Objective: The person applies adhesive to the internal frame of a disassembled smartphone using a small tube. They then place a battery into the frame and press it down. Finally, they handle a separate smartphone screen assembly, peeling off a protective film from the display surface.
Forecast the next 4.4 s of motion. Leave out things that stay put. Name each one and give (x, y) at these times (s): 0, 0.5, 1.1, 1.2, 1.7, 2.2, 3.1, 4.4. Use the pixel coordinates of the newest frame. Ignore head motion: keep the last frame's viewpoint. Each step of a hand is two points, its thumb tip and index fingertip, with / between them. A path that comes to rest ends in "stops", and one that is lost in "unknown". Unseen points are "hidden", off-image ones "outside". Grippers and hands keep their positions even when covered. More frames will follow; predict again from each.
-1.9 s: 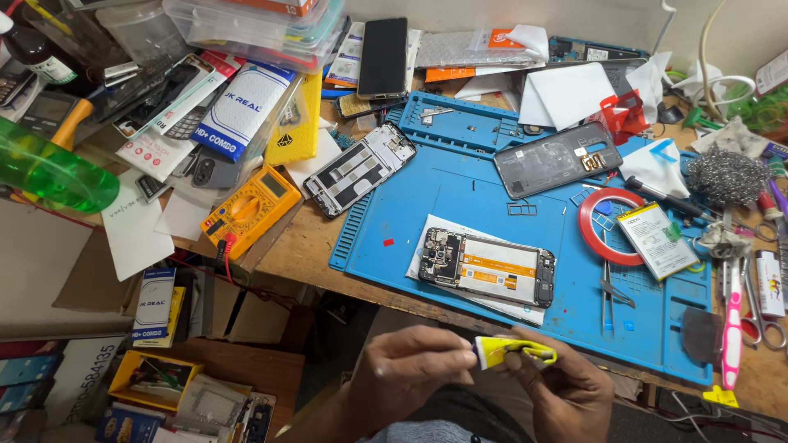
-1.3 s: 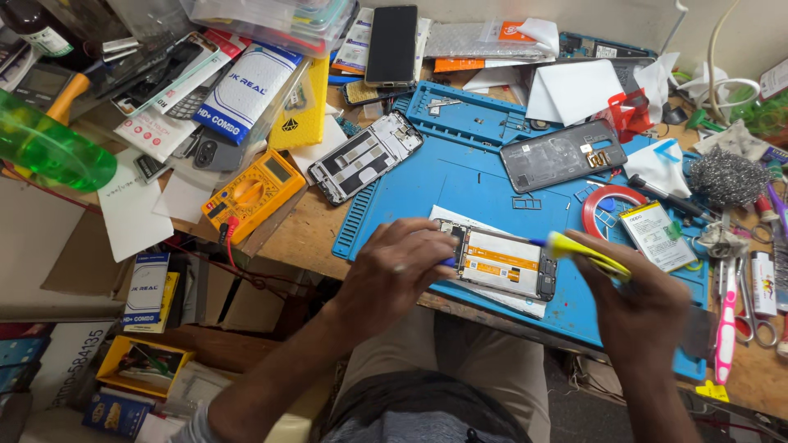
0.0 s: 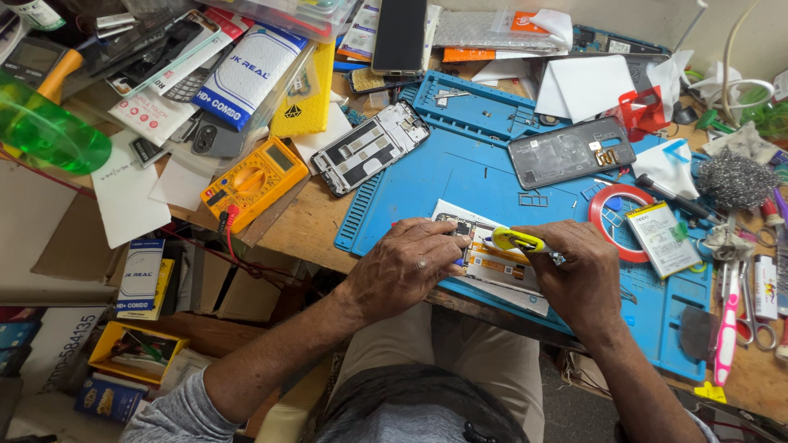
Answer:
yellow glue tube: (517, 240) (536, 243) (563, 256) (579, 255) (519, 278) (524, 282) (562, 293) (653, 304)
left hand: (459, 272)/(464, 245) (458, 274)/(459, 254) (457, 274)/(460, 252) (457, 272)/(461, 248) (457, 274)/(461, 246) (455, 273)/(462, 244) (458, 275)/(461, 253) (468, 277)/(479, 253)
right hand: (526, 249)/(517, 227) (544, 250)/(538, 230) (571, 261)/(566, 245) (587, 260)/(587, 242) (530, 286)/(524, 263) (540, 293)/(528, 269) (569, 301)/(565, 278) (643, 305)/(650, 292)

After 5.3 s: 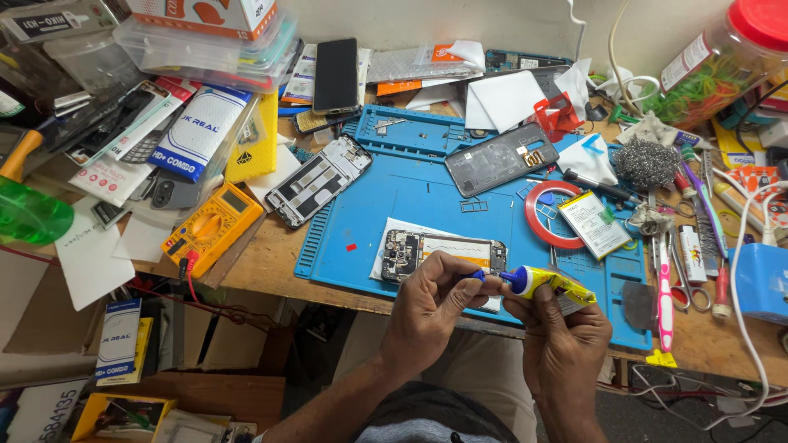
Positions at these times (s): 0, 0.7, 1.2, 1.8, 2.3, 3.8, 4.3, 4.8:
yellow glue tube: (550, 284) (549, 285) (605, 281) (599, 271) (504, 253) (497, 264) (369, 167) (372, 168)
small blue glue cap: (478, 276) (478, 276) (438, 264) (357, 209) (428, 253) (449, 265) (339, 165) (339, 169)
silver phone battery with yellow edge: (595, 225) (595, 225) (595, 225) (595, 225) (595, 225) (595, 225) (576, 214) (555, 214)
left hand: (475, 280)/(479, 276) (473, 282)/(478, 276) (442, 276)/(441, 267) (358, 213)/(354, 205) (420, 259)/(425, 254) (448, 275)/(449, 253) (356, 176)/(351, 152) (396, 281)/(403, 251)
right hand: (546, 288)/(540, 272) (543, 289)/(536, 275) (606, 286)/(601, 275) (600, 284)/(608, 262) (495, 257)/(490, 243) (485, 269)/(490, 250) (570, 246)/(593, 215) (575, 256)/(582, 204)

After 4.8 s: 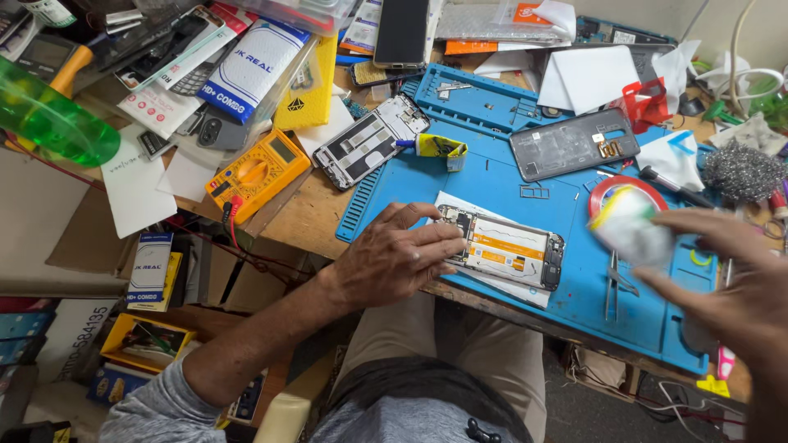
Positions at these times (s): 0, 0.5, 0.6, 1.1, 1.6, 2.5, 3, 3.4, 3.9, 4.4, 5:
silver phone battery with yellow edge: (632, 230) (517, 252) (515, 253) (508, 253) (506, 246) (490, 243) (485, 244) (481, 248) (483, 248) stops
right hand: (646, 279)/(668, 225) (537, 290)/(524, 248) (538, 290)/(523, 249) (535, 291)/(517, 252) (526, 311)/(526, 249) (506, 241)/(479, 213) (509, 248)/(476, 219) (504, 244)/(475, 220) (508, 244)/(473, 221) (508, 240)/(474, 216) (505, 243)/(478, 224)

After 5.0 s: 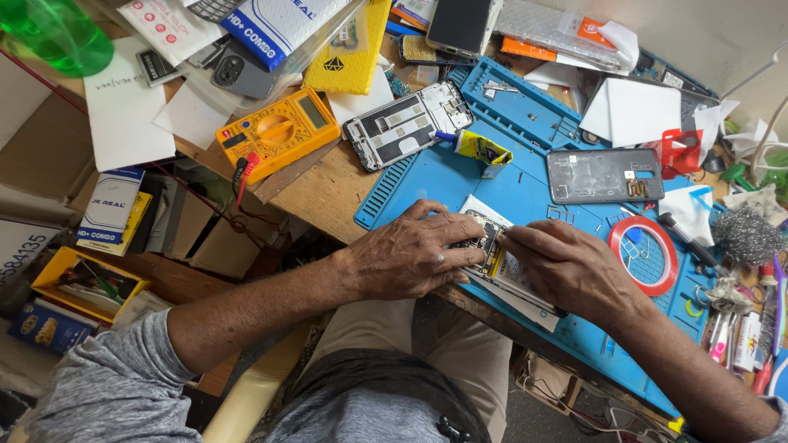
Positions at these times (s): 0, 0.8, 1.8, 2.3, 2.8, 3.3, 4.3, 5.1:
silver phone battery with yellow edge: (511, 269) (525, 265) (526, 267) (524, 270) (523, 269) (529, 271) (535, 288) (513, 261)
left hand: (464, 285)/(484, 258) (479, 272)/(493, 238) (479, 272)/(491, 240) (478, 278)/(502, 237) (482, 271)/(504, 235) (490, 271)/(508, 240) (513, 301)/(541, 265) (450, 296)/(481, 255)
right hand: (526, 264)/(504, 239) (560, 260)/(535, 233) (543, 293)/(541, 251) (533, 320)/(546, 271) (526, 326)/(544, 275) (526, 333)/(549, 276) (528, 342)/(562, 283) (494, 333)/(525, 255)

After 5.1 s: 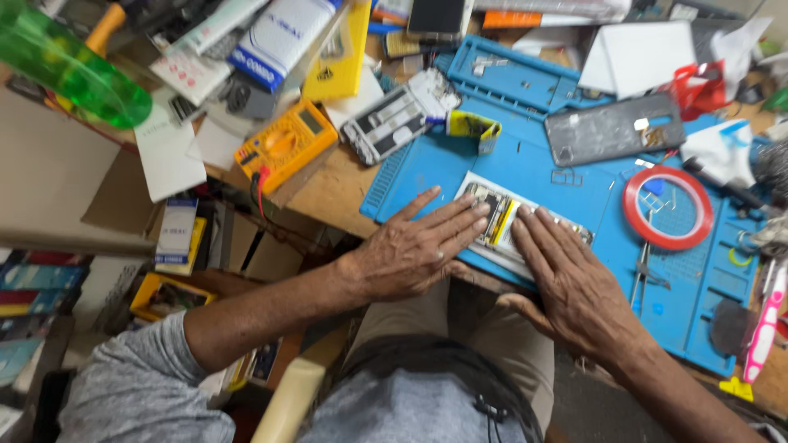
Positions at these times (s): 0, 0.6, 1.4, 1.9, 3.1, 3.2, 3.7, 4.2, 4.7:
disassembled smartphone with HD+ screen film: (515, 228) (515, 228) (494, 225) (495, 225) (510, 223) (534, 214) (553, 215) (557, 215) (542, 185)
left hand: (456, 271)/(481, 228) (466, 251)/(481, 204) (436, 221)/(463, 199) (437, 226)/(466, 204) (482, 229)/(486, 207) (498, 211)/(502, 184) (544, 171)/(552, 149) (554, 170)/(558, 148) (531, 134)/(535, 117)
right hand: (502, 301)/(523, 221) (500, 301)/(522, 223) (474, 269)/(486, 196) (475, 268)/(488, 197) (545, 254)/(538, 224) (560, 237)/(564, 209) (567, 218)/(555, 207) stops

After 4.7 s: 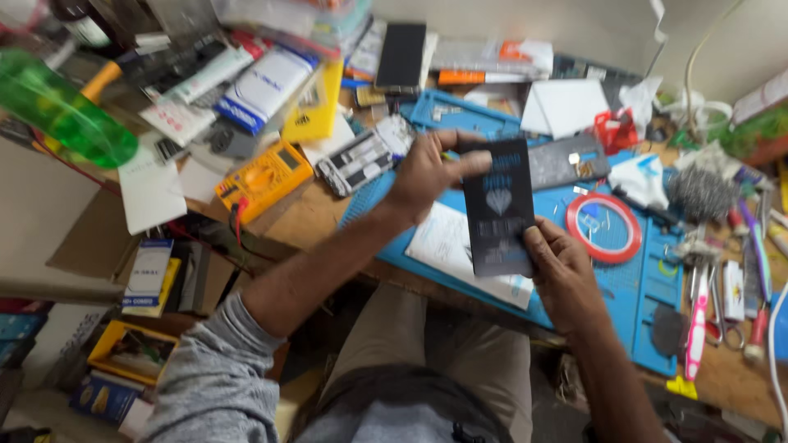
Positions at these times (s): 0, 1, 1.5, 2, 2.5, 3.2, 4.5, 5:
disassembled smartphone with HD+ screen film: (499, 208) (494, 194) (512, 214) (522, 226) (528, 253) (519, 265) (520, 270) (522, 274)
left hand: (485, 162)/(488, 149) (481, 145)/(484, 141) (504, 167)/(507, 152) (514, 177)/(519, 164) (532, 212)/(541, 193) (531, 223)/(538, 208) (528, 227)/(539, 216) (519, 214)/(536, 214)
right hand: (519, 236)/(510, 224) (506, 253)/(504, 216) (521, 232)/(516, 215) (530, 231)/(523, 218) (563, 204)/(558, 192) (555, 216)/(557, 202) (558, 228)/(560, 213) (565, 223)/(558, 214)

